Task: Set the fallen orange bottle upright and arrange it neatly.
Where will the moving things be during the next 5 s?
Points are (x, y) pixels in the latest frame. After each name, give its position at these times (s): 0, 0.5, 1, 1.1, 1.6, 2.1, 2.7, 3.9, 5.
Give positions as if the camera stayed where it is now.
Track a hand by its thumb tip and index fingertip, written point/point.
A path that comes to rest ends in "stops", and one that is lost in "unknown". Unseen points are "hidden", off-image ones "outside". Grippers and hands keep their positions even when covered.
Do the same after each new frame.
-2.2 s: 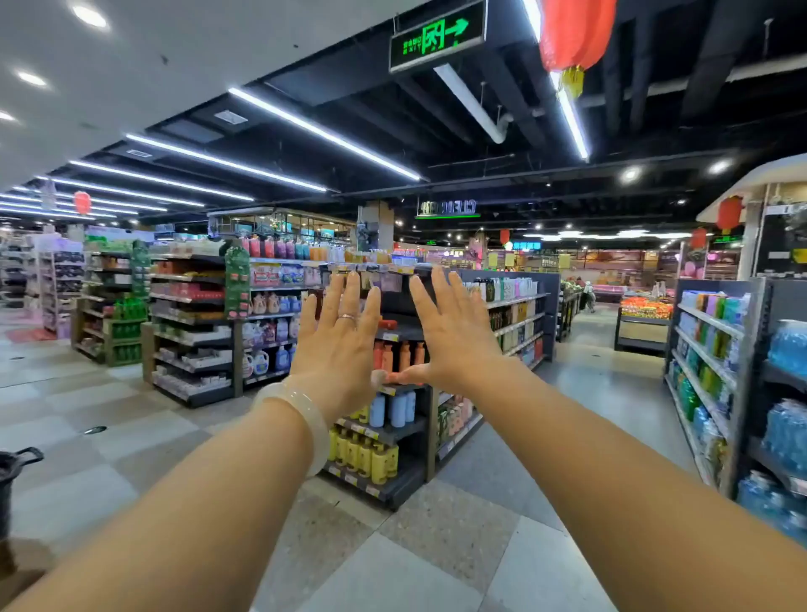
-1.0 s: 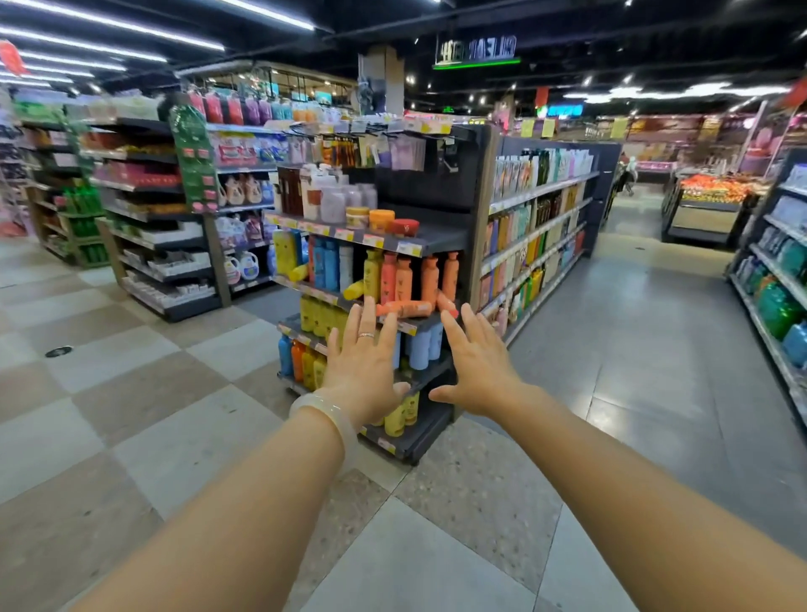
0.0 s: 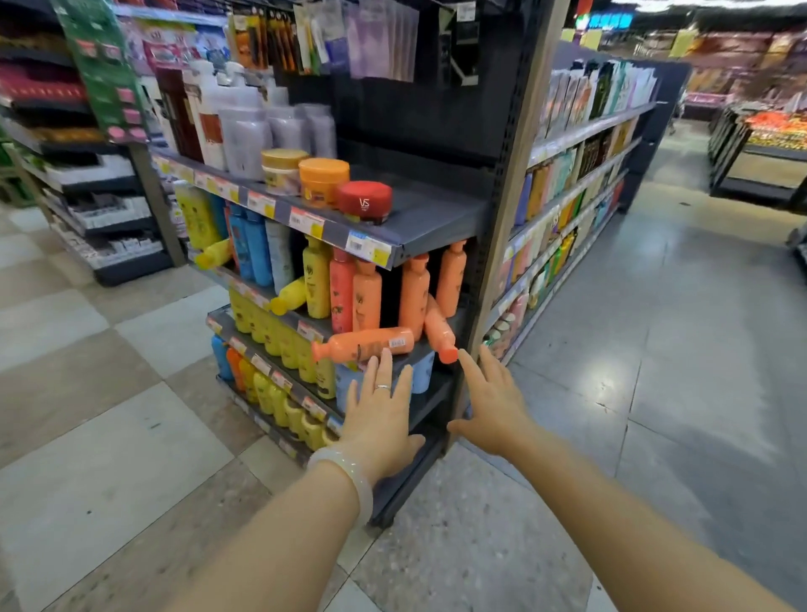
orange shampoo bottle: (438, 328) (438, 328) (438, 324) (439, 324) (445, 310) (440, 281) (434, 286) (433, 286) (440, 282)
left hand: (427, 428)/(406, 355) (439, 372)/(419, 327) (472, 343)/(427, 336) (470, 344)/(426, 338) (475, 316)/(443, 313) (469, 290)/(432, 279) (456, 323)/(427, 313) (445, 331)/(424, 311) (451, 324)/(421, 308)
right hand: (445, 418)/(462, 340) (464, 348)/(463, 301) (463, 362)/(436, 318) (456, 354)/(433, 319) (447, 330)/(434, 304) (436, 295)/(435, 279) (431, 290)/(444, 280) (428, 302)/(443, 294) (436, 276)/(449, 263)

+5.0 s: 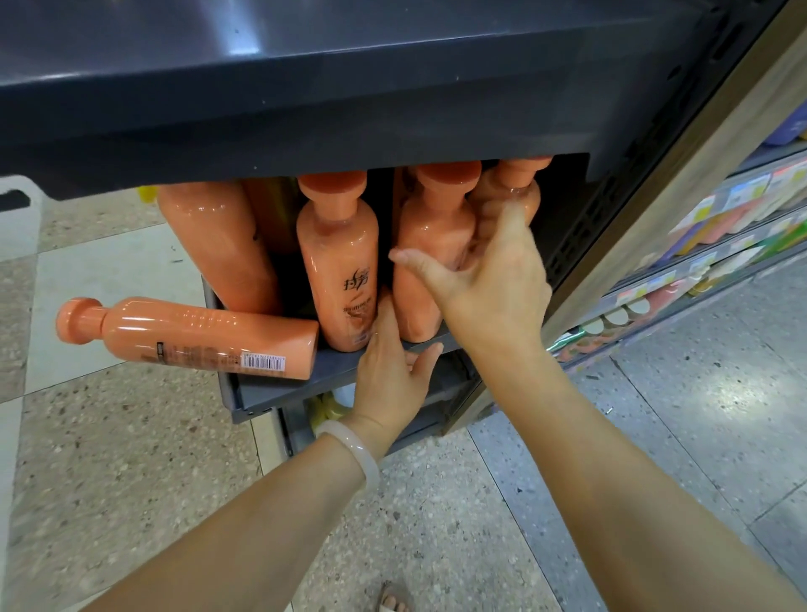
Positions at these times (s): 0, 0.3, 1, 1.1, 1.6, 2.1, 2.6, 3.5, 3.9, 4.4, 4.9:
orange shampoo bottle: (195, 337) (195, 337) (195, 337) (195, 337) (195, 337) (195, 337) (195, 337) (195, 337) (188, 338) (129, 334) (241, 296)
left hand: (437, 346)/(390, 286) (428, 324)/(389, 293) (428, 323)/(385, 295) (427, 328)/(390, 297) (427, 323)/(385, 298) (418, 352)/(387, 302) (417, 344)/(393, 306) (321, 409)/(318, 400) (183, 344)/(160, 330) (174, 336)/(98, 318) (244, 351)/(229, 299)
right hand: (388, 245)/(471, 210) (390, 223)/(461, 200) (400, 203)/(450, 189) (416, 198)/(448, 191) (428, 205)/(453, 187) (395, 306)/(433, 278) (392, 295)/(436, 281) (319, 378)/(329, 350) (239, 399)/(248, 333) (207, 376)/(243, 309) (247, 354)/(285, 307)

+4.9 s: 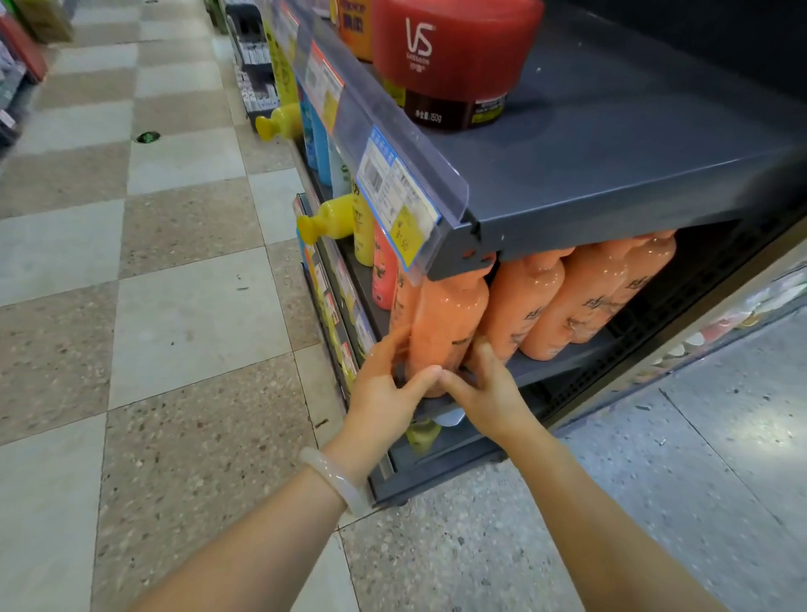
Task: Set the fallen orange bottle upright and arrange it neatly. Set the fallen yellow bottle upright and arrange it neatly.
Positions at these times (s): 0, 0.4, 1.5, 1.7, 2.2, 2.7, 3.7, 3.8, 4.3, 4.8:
yellow shampoo bottle: (329, 220) (329, 220) (329, 220) (329, 220) (329, 220) (329, 220) (318, 181) (305, 168) (315, 135) (346, 155)
left hand: (444, 366)/(419, 324) (435, 385)/(418, 331) (425, 391)/(415, 367) (425, 395)/(412, 363) (378, 384)/(382, 346) (285, 295)/(285, 265) (298, 189)/(305, 175) (288, 158)/(293, 154) (298, 122)/(313, 113) (318, 195)/(347, 166)
right hand: (431, 369)/(449, 332) (414, 369)/(455, 332) (402, 362)/(455, 353) (404, 365)/(450, 348) (411, 385)/(451, 385) (314, 298)/(334, 286) (309, 238)/(339, 220) (299, 224)/(341, 208) (321, 172)/(360, 168) (329, 162)/(366, 164)

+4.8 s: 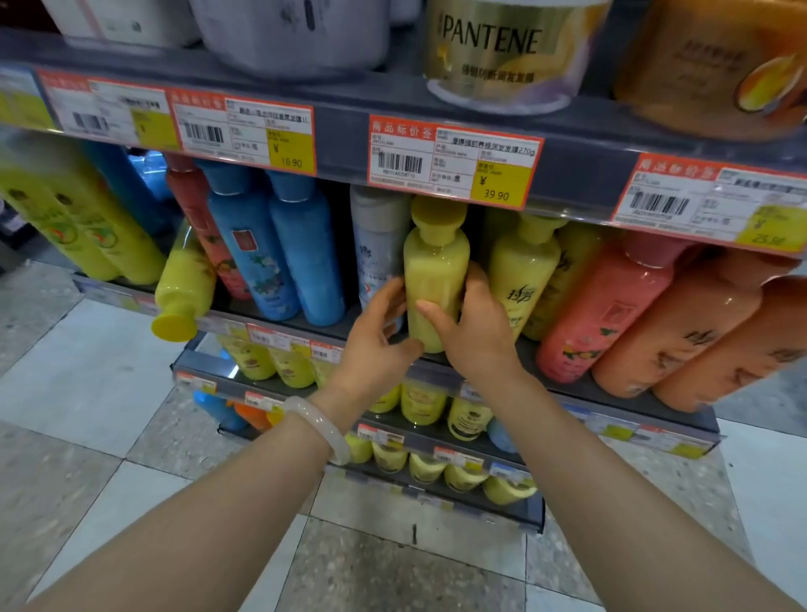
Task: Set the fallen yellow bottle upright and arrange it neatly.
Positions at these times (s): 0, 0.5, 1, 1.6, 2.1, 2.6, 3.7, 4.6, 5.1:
yellow shampoo bottle: (435, 271) (444, 272) (447, 268) (449, 264) (443, 270) (446, 274) (447, 275) (459, 277) (465, 277)
yellow shampoo bottle: (521, 275) (521, 275) (521, 275) (521, 275) (521, 275) (521, 275) (512, 283) (529, 288) (532, 291)
left hand: (426, 341)/(409, 283) (446, 330)/(412, 308) (450, 320)/(414, 282) (460, 319)/(417, 288) (459, 338)/(428, 305) (447, 343)/(414, 309) (450, 342)/(420, 311) (465, 332)/(425, 304) (467, 335)/(420, 298)
right hand: (417, 295)/(451, 264) (438, 282)/(466, 292) (414, 260)/(463, 262) (413, 242)/(451, 254) (422, 254)/(447, 237) (433, 273)/(457, 241) (466, 333)/(519, 310) (477, 326)/(528, 313) (481, 335)/(527, 323)

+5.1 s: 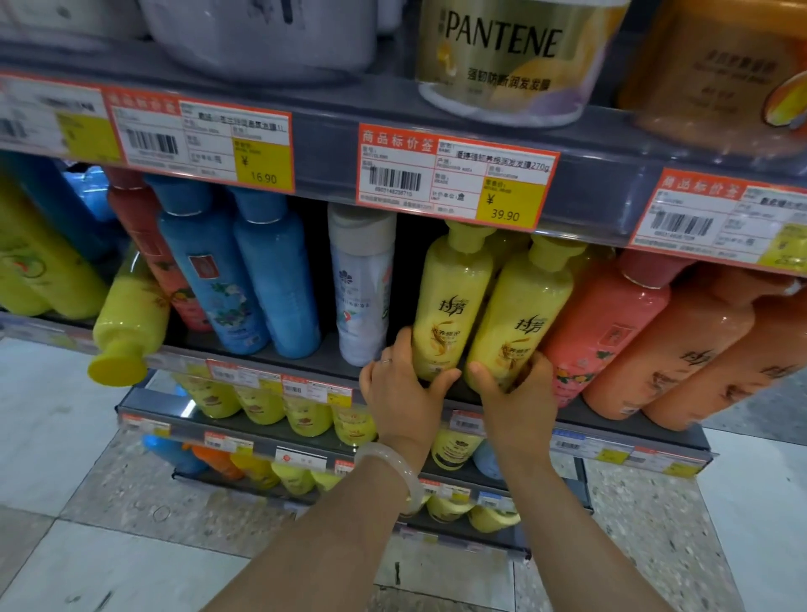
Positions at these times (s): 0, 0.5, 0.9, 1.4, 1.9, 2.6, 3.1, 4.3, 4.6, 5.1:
yellow shampoo bottle: (451, 300) (447, 321) stops
yellow shampoo bottle: (130, 322) (130, 322) (130, 322) (130, 322) (130, 322) (130, 322) (116, 301) (112, 244) (121, 243) (136, 254)
yellow shampoo bottle: (521, 313) (513, 334) stops
blue bottle with floral label: (212, 271) (212, 271) (212, 271) (220, 264) (229, 263) (218, 265) stops
left hand: (455, 362)/(403, 324) (329, 389)/(283, 361) (246, 338)/(194, 314) (257, 316)/(228, 291) (260, 317)/(227, 291) (164, 393)/(113, 364) (100, 355)/(77, 317) (111, 293)/(86, 254) (125, 299)/(98, 264) (157, 313)/(122, 291)
right hand: (471, 361)/(516, 346) (387, 407)/(400, 375) (251, 348)/(309, 286) (263, 313)/(298, 280) (266, 311)/(293, 279) (194, 391)/(197, 364) (139, 378)/(152, 312) (97, 275)/(106, 225) (105, 290)/(124, 236) (171, 336)/(179, 308)

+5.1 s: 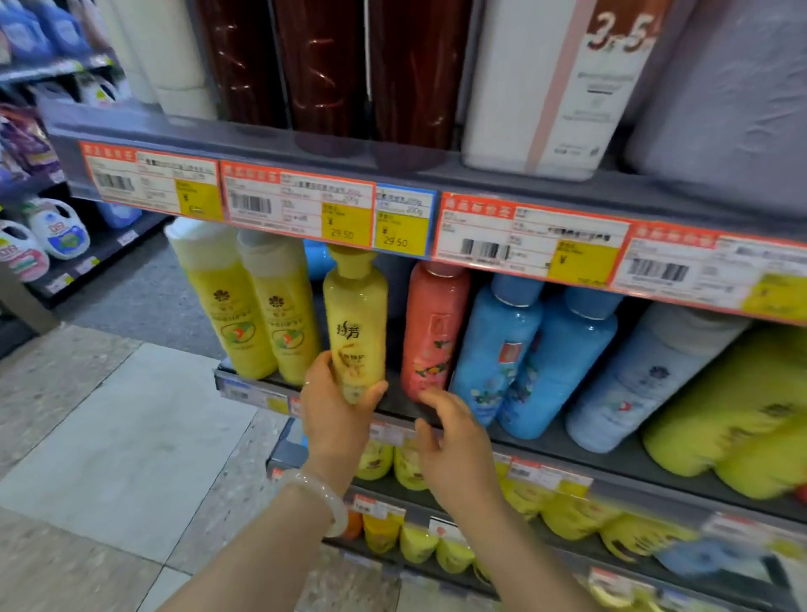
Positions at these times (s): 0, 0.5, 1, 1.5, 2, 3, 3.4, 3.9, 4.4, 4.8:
yellow shampoo bottle: (725, 404) (725, 404) (725, 404) (725, 404) (725, 404) (725, 404) (738, 389) (770, 405) stops
yellow shampoo bottle: (356, 322) (352, 314) (351, 319) (466, 375) (624, 417) outside outside outside outside outside
left hand: (386, 384)/(352, 361) (398, 368)/(349, 350) (416, 369)/(360, 351) (522, 467)/(476, 428) (667, 518)/(640, 481) (717, 468)/(680, 416) (738, 444)/(681, 397) (719, 460)/(692, 427) outside outside
right hand: (419, 414)/(416, 382) (535, 459)/(528, 454) (511, 434)/(515, 421) (528, 428)/(526, 417) (634, 498)/(649, 449) (785, 547)/outside outside outside outside outside

